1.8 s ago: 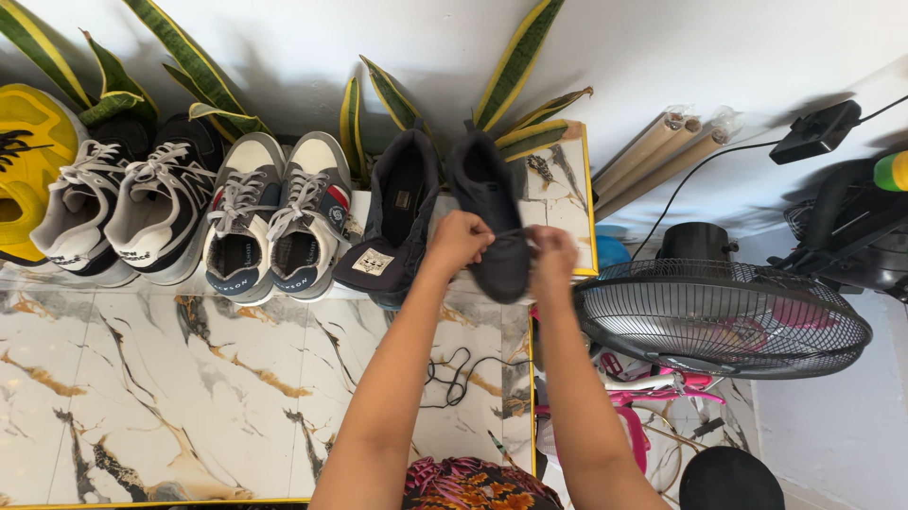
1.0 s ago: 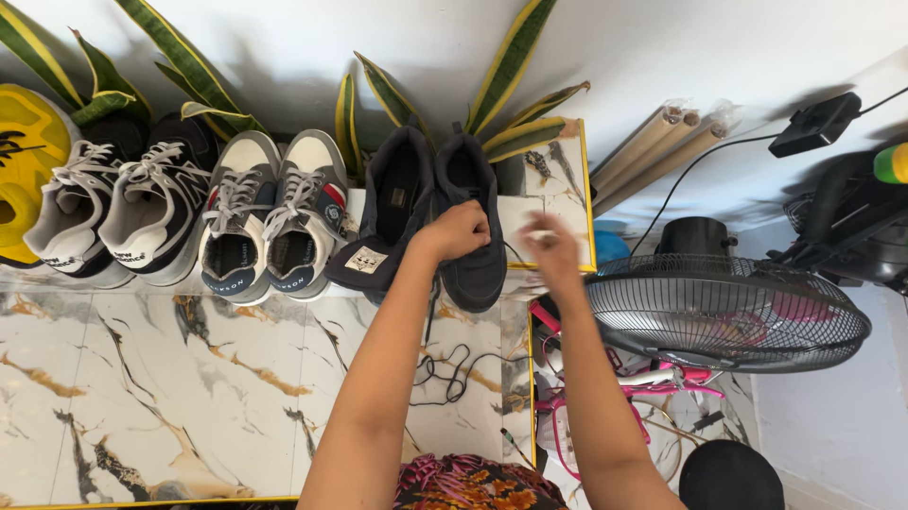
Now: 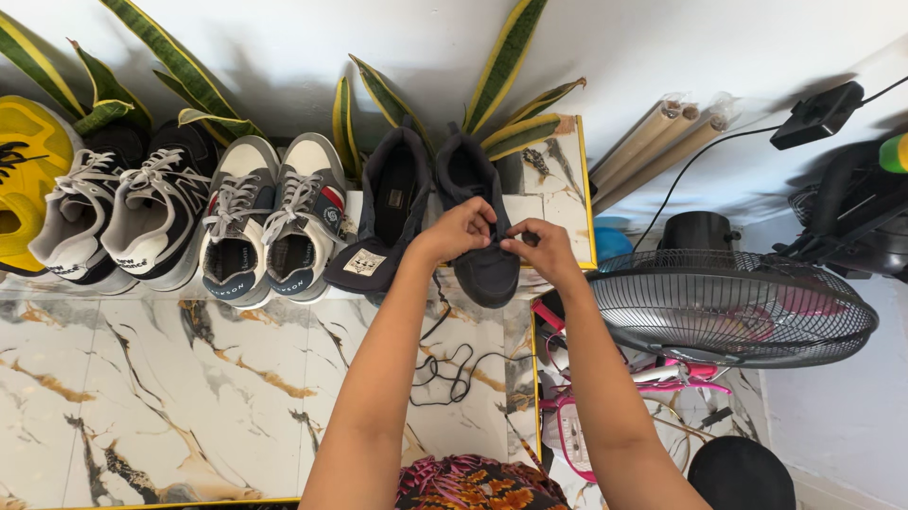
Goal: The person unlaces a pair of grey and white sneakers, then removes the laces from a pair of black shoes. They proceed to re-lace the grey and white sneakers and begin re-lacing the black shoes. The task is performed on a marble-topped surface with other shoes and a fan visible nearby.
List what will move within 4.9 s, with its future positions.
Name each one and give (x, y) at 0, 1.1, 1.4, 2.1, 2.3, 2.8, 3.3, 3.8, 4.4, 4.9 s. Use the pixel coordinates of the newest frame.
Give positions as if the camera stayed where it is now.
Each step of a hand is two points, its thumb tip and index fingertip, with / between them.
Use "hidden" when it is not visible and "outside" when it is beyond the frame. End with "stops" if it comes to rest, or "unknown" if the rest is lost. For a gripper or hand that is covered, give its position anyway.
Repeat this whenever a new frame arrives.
left hand: (488, 241)/(491, 225) (431, 217)/(428, 195) (464, 230)/(438, 219) (459, 248)/(450, 240) (456, 252)/(452, 241) (454, 250)/(451, 241) (458, 251)/(458, 247) (480, 241)/(474, 230) (473, 225)/(468, 227) (477, 243)/(476, 230)
right hand: (506, 245)/(512, 235) (547, 231)/(536, 236) (539, 234)/(542, 222) (530, 228)/(530, 230) (570, 221)/(568, 222) (499, 243)/(499, 228) (504, 235)/(504, 237) (496, 237)/(497, 227) (510, 234)/(510, 241) (529, 238)/(529, 246)

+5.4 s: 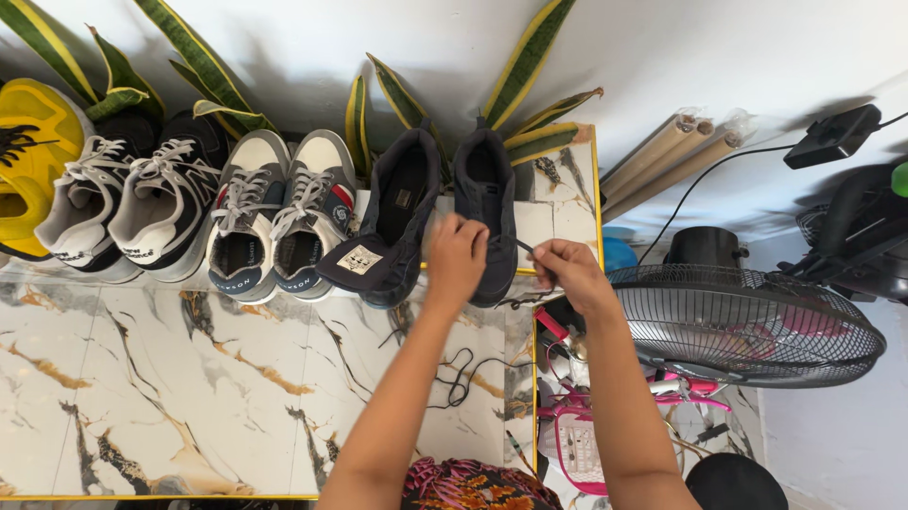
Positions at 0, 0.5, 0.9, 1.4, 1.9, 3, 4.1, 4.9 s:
flat dark grey shoelace: (524, 245) (509, 251) (512, 266) (492, 254) (507, 255) (510, 223) (492, 229) (452, 204)
left hand: (488, 238)/(489, 236) (514, 272)/(506, 257) (492, 275)/(488, 276) (481, 268)/(475, 272) (462, 256)/(456, 260) (469, 225)/(493, 186) (472, 222)/(475, 202) (382, 168)/(387, 172)
right hand: (537, 248)/(534, 254) (516, 237)/(524, 223) (537, 259)/(533, 261) (552, 247)/(549, 233) (565, 260)/(562, 267) (512, 224)/(515, 220) (490, 229)/(493, 222) (479, 235)/(488, 235)

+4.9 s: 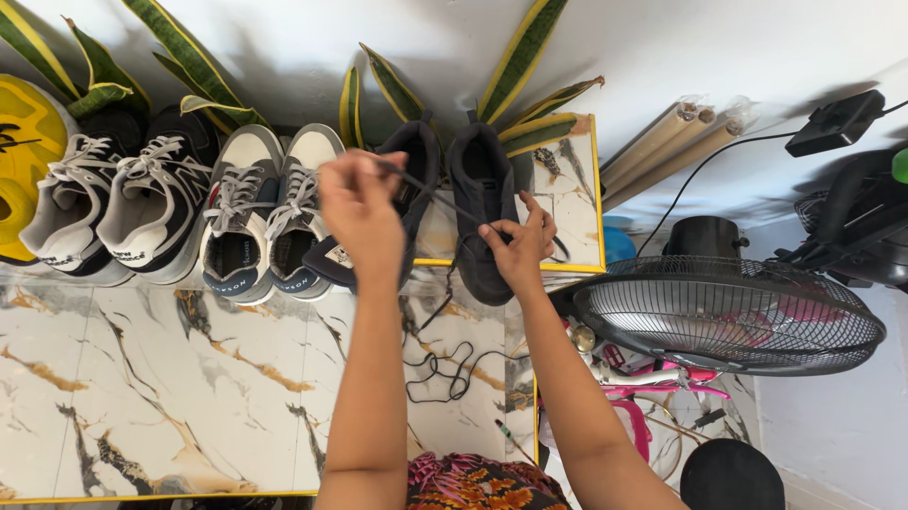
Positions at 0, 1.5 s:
flat dark grey shoelace: (451, 204) (485, 221)
left hand: (379, 168)/(385, 172) (466, 197)/(453, 193)
right hand: (478, 233)/(487, 232) (500, 220)/(504, 216)

